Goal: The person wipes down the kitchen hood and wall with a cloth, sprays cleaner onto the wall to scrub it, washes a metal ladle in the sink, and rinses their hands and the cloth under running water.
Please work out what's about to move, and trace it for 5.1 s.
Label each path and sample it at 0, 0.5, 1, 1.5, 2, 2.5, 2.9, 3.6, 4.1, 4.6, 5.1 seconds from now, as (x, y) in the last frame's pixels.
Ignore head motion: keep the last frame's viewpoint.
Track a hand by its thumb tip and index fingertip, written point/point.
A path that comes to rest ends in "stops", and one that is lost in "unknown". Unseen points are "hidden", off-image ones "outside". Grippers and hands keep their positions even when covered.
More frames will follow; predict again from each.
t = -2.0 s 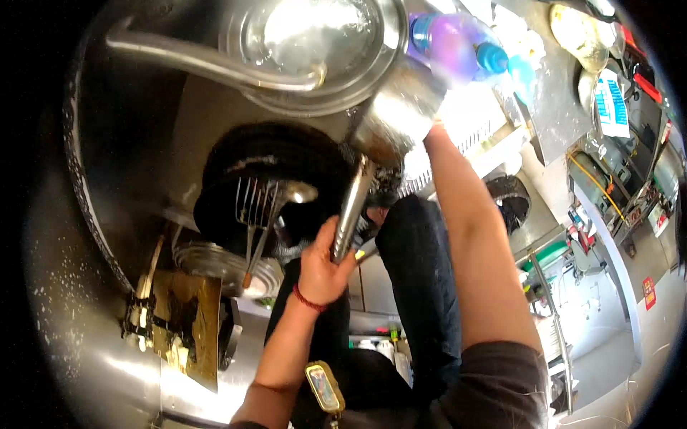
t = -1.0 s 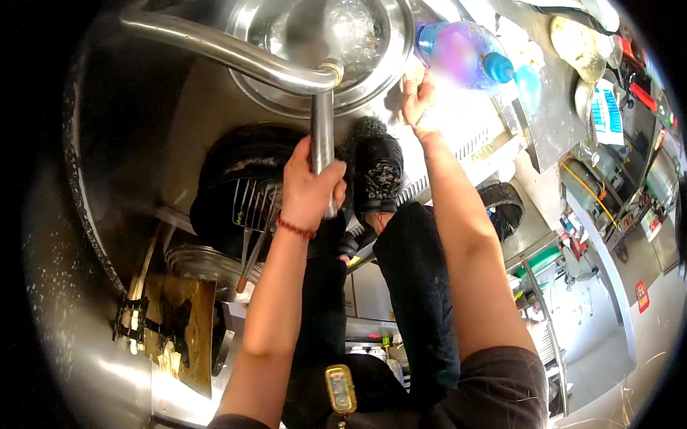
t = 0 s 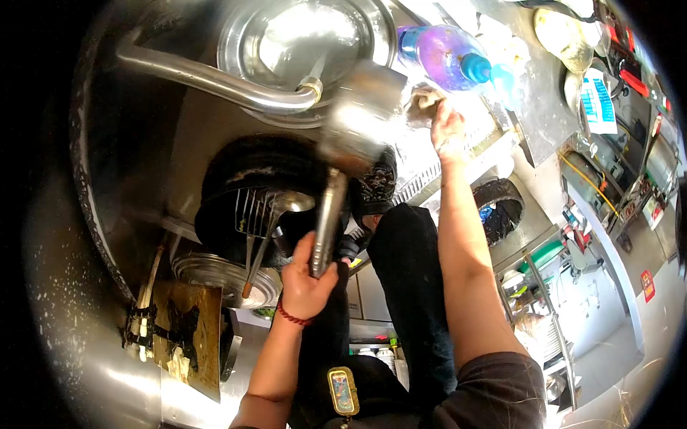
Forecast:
large steel water ladle: (357, 123) (297, 52) (364, 115) (334, 76) (318, 53) (342, 92) (307, 47) stops
beige cleaning cloth: (423, 105) (417, 93) (407, 124) (404, 97) (402, 108) (395, 118) (430, 145) (443, 170) (442, 156) (435, 163) (445, 151)
left hand: (334, 262)/(319, 229) (329, 144)/(316, 134) (347, 258)/(334, 222) (312, 217)/(292, 187) (331, 186)/(322, 162) (322, 231)/(307, 199) (410, 159)/(419, 171) (453, 186)/(457, 172) (429, 156)/(425, 156) (423, 156)/(419, 156) (420, 143)/(421, 141)
right hand: (433, 108)/(444, 103) (410, 99)/(422, 87) (420, 109)/(408, 108) (398, 111)/(398, 90) (428, 97)/(417, 95) (399, 100)/(405, 87) (433, 159)/(439, 143) (454, 178)/(440, 141) (440, 153)/(437, 145) (425, 168)/(426, 165) (476, 165)/(477, 141)

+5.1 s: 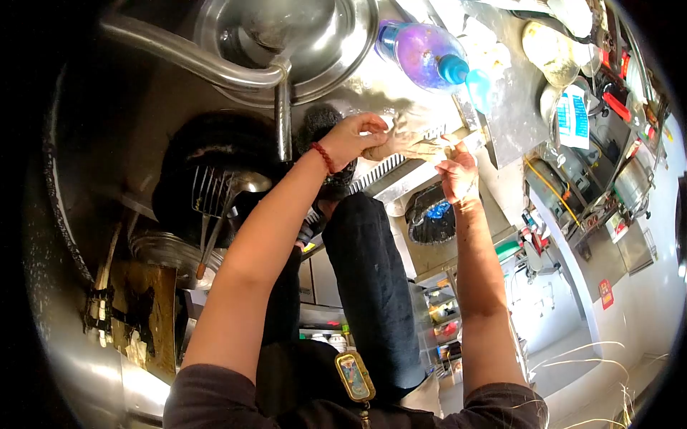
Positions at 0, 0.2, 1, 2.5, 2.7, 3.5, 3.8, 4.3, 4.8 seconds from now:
beige cleaning cloth: (408, 144) (396, 129) (405, 108) (364, 128) (379, 145) (417, 139) (413, 144) (406, 153) (400, 161)
left hand: (384, 133)/(385, 131) (354, 115)/(352, 114) (288, 148)/(281, 141) (367, 129)/(375, 135) (388, 128)/(389, 129) (420, 163)/(420, 158) (407, 156)/(398, 150) (407, 156)/(397, 149) (405, 175)/(398, 155)
right hand: (438, 160)/(442, 137) (452, 158)/(455, 148) (425, 131)/(429, 126) (374, 156)/(379, 134) (394, 153)/(389, 144) (402, 128)/(413, 126) (390, 123)/(401, 121) (398, 121)/(402, 118) (398, 134)/(416, 138)

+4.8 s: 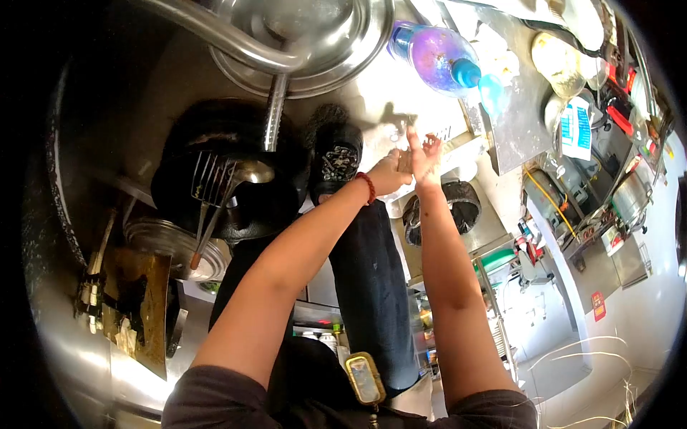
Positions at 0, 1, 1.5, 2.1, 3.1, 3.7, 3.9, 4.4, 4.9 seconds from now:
beige cleaning cloth: (405, 161) (430, 195) (500, 156) (506, 44) hidden hidden hidden hidden hidden
left hand: (409, 175)/(403, 154) (407, 175)/(414, 174) (324, 196)/(329, 184) (165, 299)/(162, 285) (138, 346)/(136, 341) (141, 339)/(139, 333) (145, 342)/(142, 334) (159, 361)/(155, 354) (143, 345)/(142, 338)
right hand: (405, 133)/(422, 139) (427, 206)/(431, 180) (551, 174)/(538, 139) (489, 49)/(499, 45) unknown

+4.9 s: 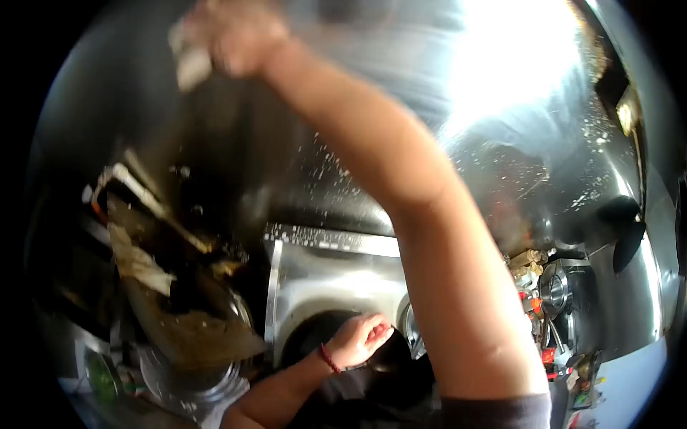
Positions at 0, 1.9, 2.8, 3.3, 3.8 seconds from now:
beige cleaning cloth: (193, 54) (549, 148) (561, 143) (557, 182) (619, 190)
left hand: (390, 331)/(385, 330) (376, 351)/(364, 348) (425, 312)/(416, 311) (376, 329)/(378, 309) (376, 329)/(365, 321)
right hand: (221, 56)/(197, 38) (529, 143)/(535, 131) (558, 156)/(564, 136) (565, 181)/(568, 171) (613, 189)/(615, 182)

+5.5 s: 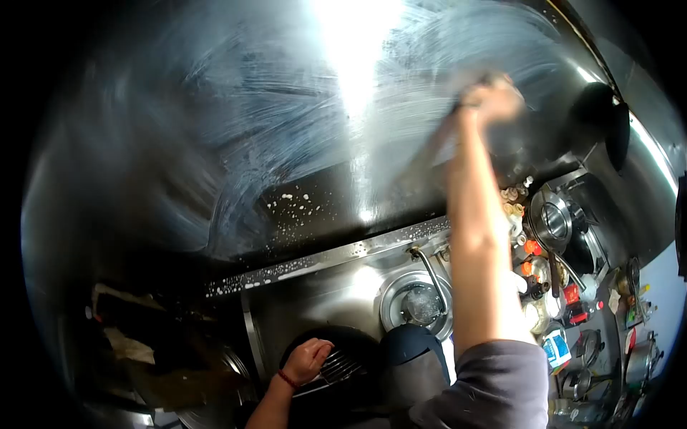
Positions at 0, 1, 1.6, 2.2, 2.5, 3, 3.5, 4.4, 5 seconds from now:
beige cleaning cloth: (494, 90) (367, 200) (343, 229) (388, 175) (164, 253) (462, 94) (507, 51) (133, 189) (221, 275)
left hand: (329, 347)/(332, 346) (336, 363)/(333, 356) (315, 380)/(314, 368) (305, 411)/(303, 396) (320, 403)/(323, 389) (309, 393)/(310, 377) (317, 388)/(316, 373) (328, 401)/(329, 387) (315, 401)/(314, 389)
right hand: (459, 74)/(472, 69) (377, 196)/(373, 191) (328, 219)/(349, 221) (373, 141)/(365, 137) (192, 256)/(191, 248) (428, 62)/(421, 64) (488, 38)/(485, 31) (127, 194)/(118, 188) (230, 268)/(228, 262)

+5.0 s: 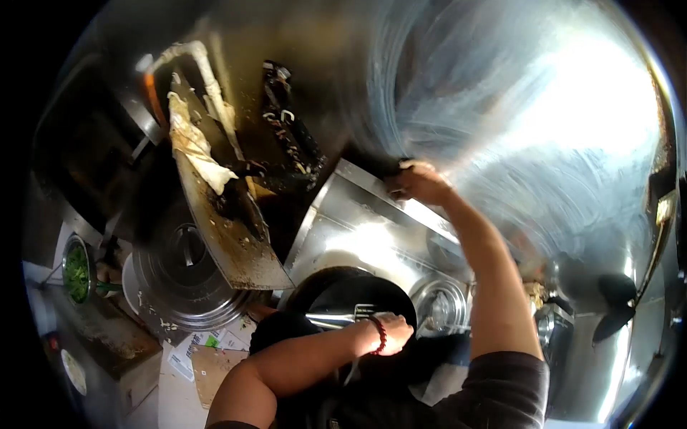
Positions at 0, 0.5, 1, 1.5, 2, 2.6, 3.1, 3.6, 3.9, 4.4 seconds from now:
beige cleaning cloth: (406, 178) (396, 137) (540, 175) (614, 210) (622, 178) (515, 270) (438, 376) (433, 377) stops
steel wool scrubber: hidden hidden hidden hidden hidden hidden (430, 353) (432, 358) (463, 379) (480, 377)
left hand: (398, 348)/(397, 335) (391, 340)/(390, 326) (395, 344)/(396, 329) (388, 336)/(386, 321) (384, 323)/(378, 313) (399, 321)/(400, 308) (424, 315)/(429, 308) (478, 326)/(483, 325) (495, 363)/(496, 361) (483, 367)/(480, 365)
right hand: (396, 174)/(390, 165) (413, 141)/(414, 130) (542, 143)/(549, 136) (597, 210)/(599, 208) (612, 180)/(613, 174) (525, 267)/(517, 257) (440, 376)/(440, 373) (426, 361)/(427, 366) (459, 383)/(457, 380) (479, 380)/(475, 373)

